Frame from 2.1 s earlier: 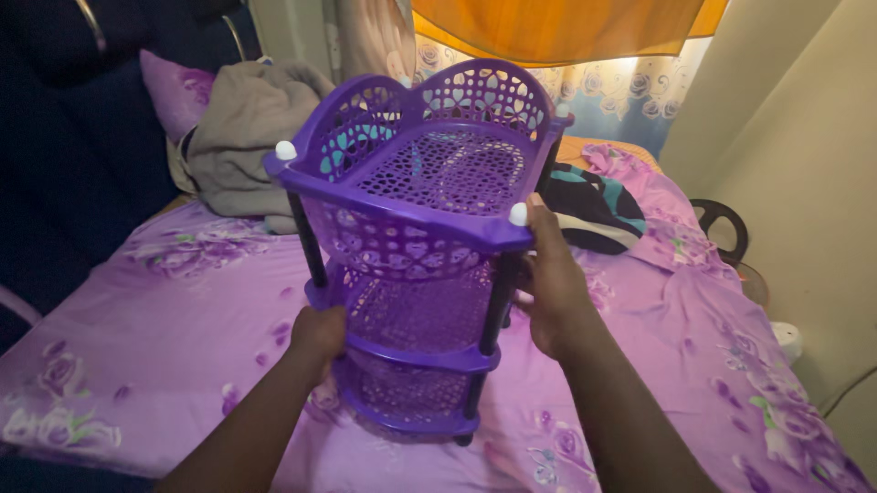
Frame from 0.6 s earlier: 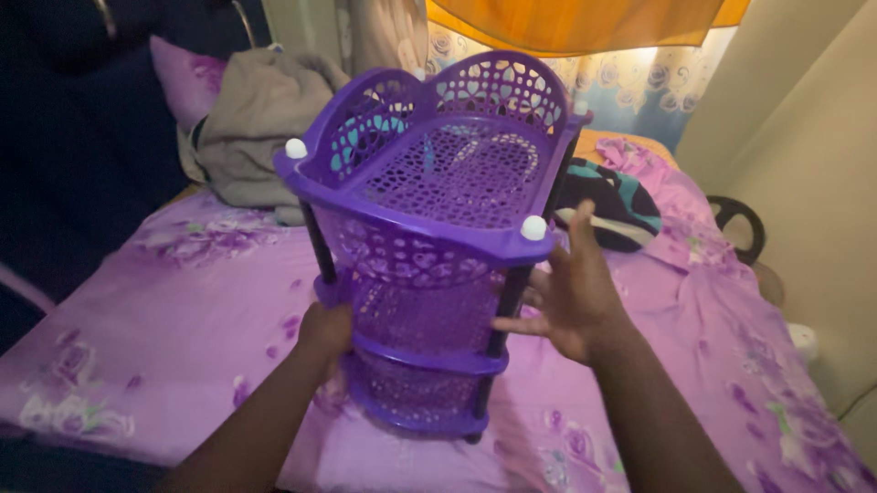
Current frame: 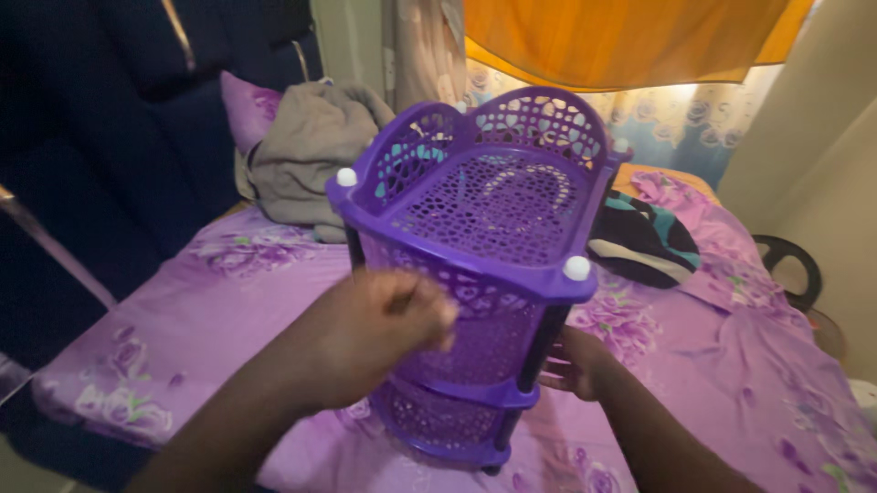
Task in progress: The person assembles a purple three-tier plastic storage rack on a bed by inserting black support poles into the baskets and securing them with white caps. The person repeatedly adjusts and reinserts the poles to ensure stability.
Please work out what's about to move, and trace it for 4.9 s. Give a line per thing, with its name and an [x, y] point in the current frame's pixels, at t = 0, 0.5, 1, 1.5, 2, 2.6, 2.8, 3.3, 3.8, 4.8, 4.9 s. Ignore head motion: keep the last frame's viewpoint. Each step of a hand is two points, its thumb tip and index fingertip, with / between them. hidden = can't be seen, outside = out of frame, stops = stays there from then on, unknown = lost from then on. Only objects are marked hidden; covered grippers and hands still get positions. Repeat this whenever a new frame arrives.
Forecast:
purple three-tier plastic rack: [466, 281] [446, 249] [527, 219] [528, 235] [468, 256] [453, 264] [459, 262] [462, 259] [459, 252] stops
short black plastic rack foot: [491, 468] [465, 464] [400, 388] [358, 363] [332, 379] hidden hidden hidden hidden hidden hidden
left hand: [446, 317]/[441, 340] [495, 266]/[461, 214] [401, 179]/[396, 136] [392, 177]/[394, 142] [362, 195]/[368, 167] [535, 288]/[572, 235] [557, 286]/[604, 236] [553, 287]/[608, 236] [573, 286]/[600, 234] [571, 293]/[606, 235] [576, 296]/[606, 233]
right hand: [547, 323]/[537, 337] [508, 305]/[497, 313] [485, 291]/[485, 291] [464, 299]/[459, 303] [448, 337]/[444, 340] [558, 367]/[546, 368] [631, 358]/[628, 359] [665, 250]/[623, 254] [661, 254]/[599, 275] [632, 232]/[596, 259] [636, 231]/[592, 250]

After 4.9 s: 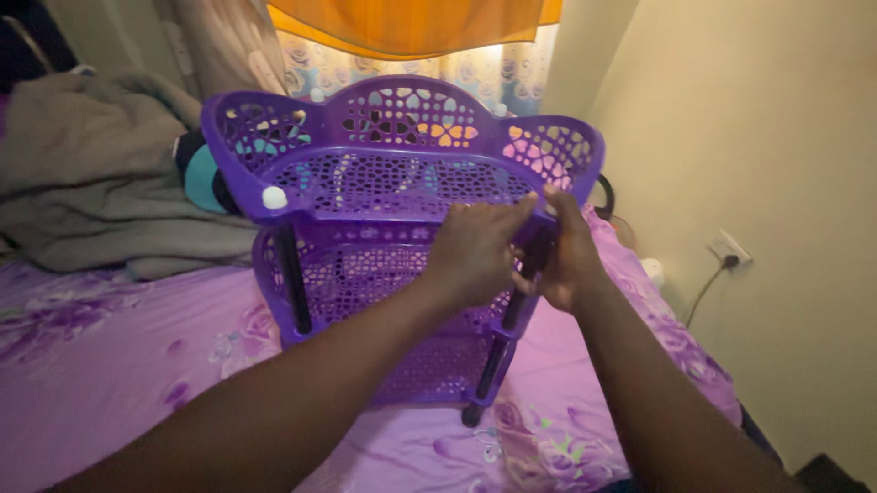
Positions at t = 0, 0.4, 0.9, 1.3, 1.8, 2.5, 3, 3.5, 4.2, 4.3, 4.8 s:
purple three-tier plastic rack: [400, 246] [405, 245] [427, 252] [417, 241] [417, 238] [417, 240] [420, 236] [416, 241] [436, 246] [433, 246] [428, 248]
short black plastic rack foot: hidden [342, 417] [346, 421] hidden hidden hidden hidden hidden [338, 401] [337, 401] [328, 442]
left hand: [518, 260]/[530, 196] [493, 215]/[528, 156] [525, 211]/[549, 131] [551, 213]/[556, 157] [549, 218]/[556, 160] [538, 242]/[551, 164] [538, 246]/[553, 170] [529, 256]/[556, 181] [331, 323]/[288, 302] [343, 316]/[308, 292] [336, 245]/[335, 228]
right hand: [553, 188]/[516, 214] [534, 241]/[520, 238] [511, 233]/[509, 234] [496, 236]/[503, 228] [500, 248]/[510, 237] [497, 244]/[508, 242] [501, 251]/[506, 258] [493, 265]/[493, 272] [509, 308]/[538, 313] [508, 312]/[509, 319] [524, 237]/[529, 271]

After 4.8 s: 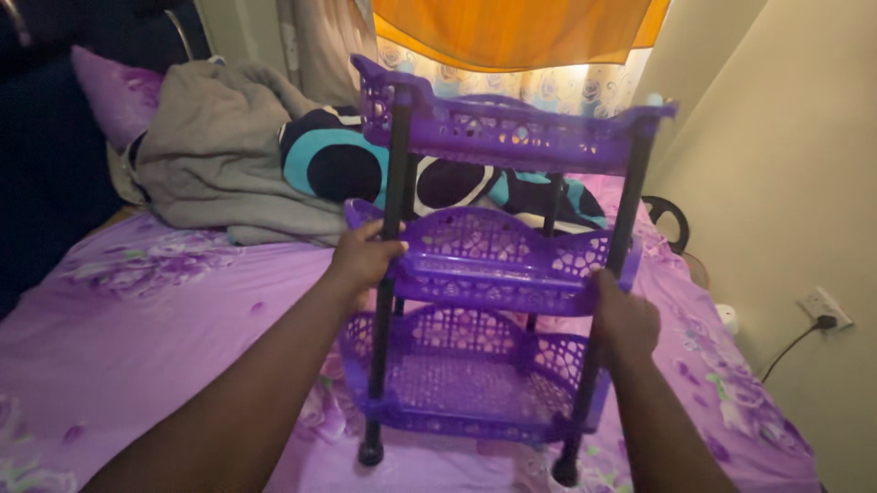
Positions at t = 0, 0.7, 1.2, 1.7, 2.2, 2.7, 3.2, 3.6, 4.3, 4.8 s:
purple three-tier plastic rack: [493, 267] [483, 268] [481, 259] [470, 246] [493, 243] [477, 223] [483, 237] [484, 243] [521, 218] [489, 240]
short black plastic rack foot: [370, 445] [378, 434] [382, 398] [395, 380] [403, 235] [375, 221] [391, 200] [420, 184] hidden hidden
left hand: [403, 251]/[404, 233] [410, 256]/[382, 220] [406, 310]/[396, 307] [406, 343]/[385, 346] [421, 258]/[389, 213] [402, 225]/[365, 212] [425, 203]/[371, 185] [453, 200]/[399, 170] [437, 132]/[410, 89] [367, 126]/[356, 106]
right hand: [597, 271]/[596, 307] [576, 296]/[586, 285] [569, 306]/[577, 294] [566, 354]/[576, 372] [591, 272]/[596, 288] [576, 247]/[608, 218] [592, 305]/[587, 300] [574, 332]/[584, 331] [681, 223]/[681, 215] [674, 186]/[664, 180]

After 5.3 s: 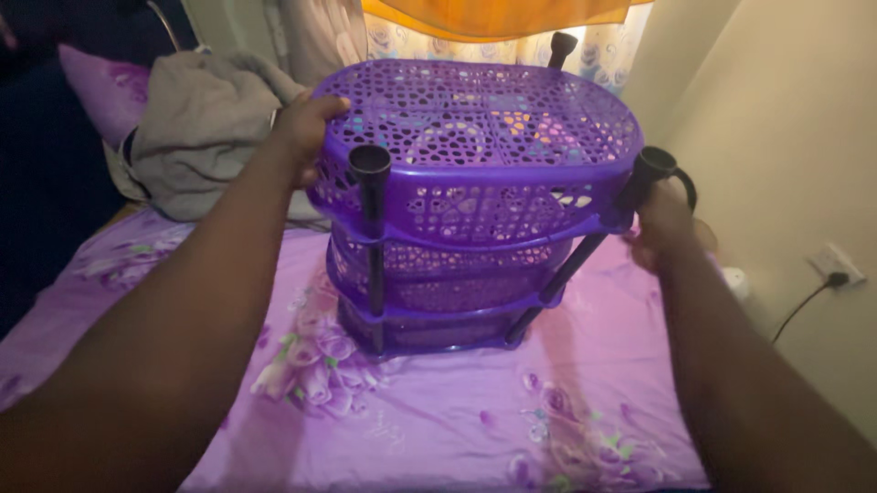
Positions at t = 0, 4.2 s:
purple three-tier plastic rack: [466, 205] [354, 381]
left hand: [347, 104]/[359, 99] [405, 379]/[398, 372]
right hand: [645, 175]/[625, 168] outside

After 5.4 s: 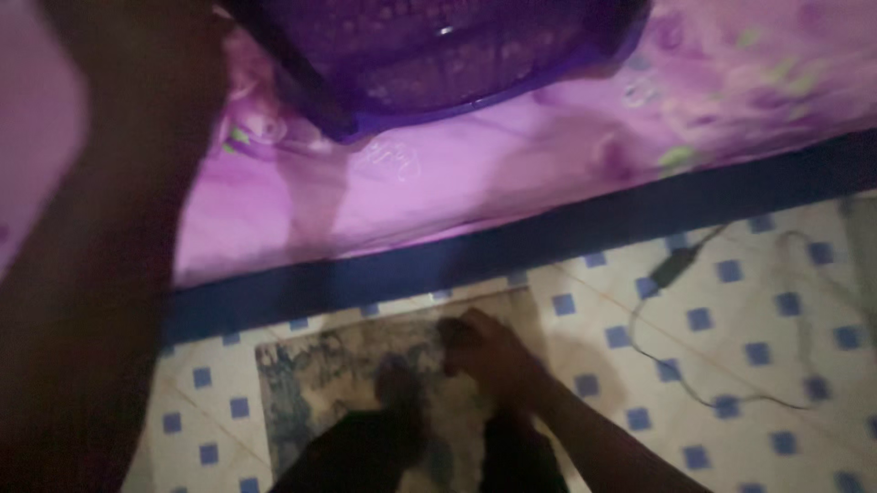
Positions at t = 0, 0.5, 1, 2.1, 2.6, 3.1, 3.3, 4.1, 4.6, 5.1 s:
purple three-tier plastic rack: [445, 58] outside hidden hidden hidden hidden hidden hidden hidden hidden
short black plastic rack foot: [454, 333] [491, 281] hidden hidden hidden hidden hidden hidden hidden hidden
left hand: [316, 14]/[298, 12] [250, 8]/outside [252, 47]/[218, 33] outside unknown
right hand: [455, 363]/[454, 339] [463, 333]/[473, 265] unknown

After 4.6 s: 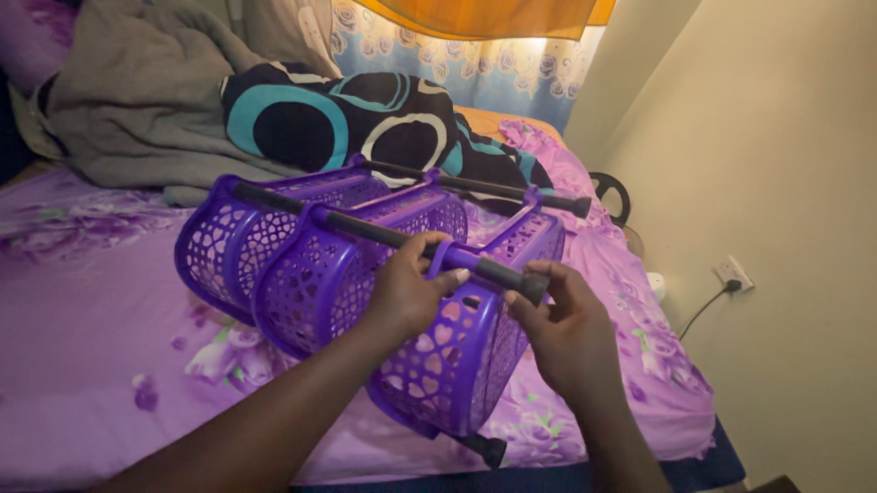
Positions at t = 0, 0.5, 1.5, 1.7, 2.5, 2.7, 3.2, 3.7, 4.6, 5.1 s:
purple three-tier plastic rack: [377, 288] [379, 290] [376, 284] [378, 286] [398, 292] [392, 299] [391, 202] [374, 153] [381, 235] [362, 233]
short black plastic rack foot: [514, 279] [508, 285] [517, 274] [520, 269] [557, 305] [561, 326] [544, 358] [385, 358] [348, 430] [326, 426]
left hand: [463, 278]/[448, 243] [470, 284]/[461, 256] [478, 258]/[471, 247] [479, 257]/[470, 243] [318, 209]/[313, 233] [328, 199]/[341, 218] [361, 97]/[358, 115] [326, 78]/[328, 101] [382, 324]/[331, 259] [272, 309]/[270, 313]
right hand: [510, 302]/[526, 271] [517, 282]/[521, 299] [551, 261]/[538, 307] [548, 266]/[545, 287] [488, 349]/[538, 306] [498, 363]/[557, 322] [479, 375]/[510, 351] [422, 439]/[411, 410] [478, 209]/[480, 209] [464, 248]/[464, 245]

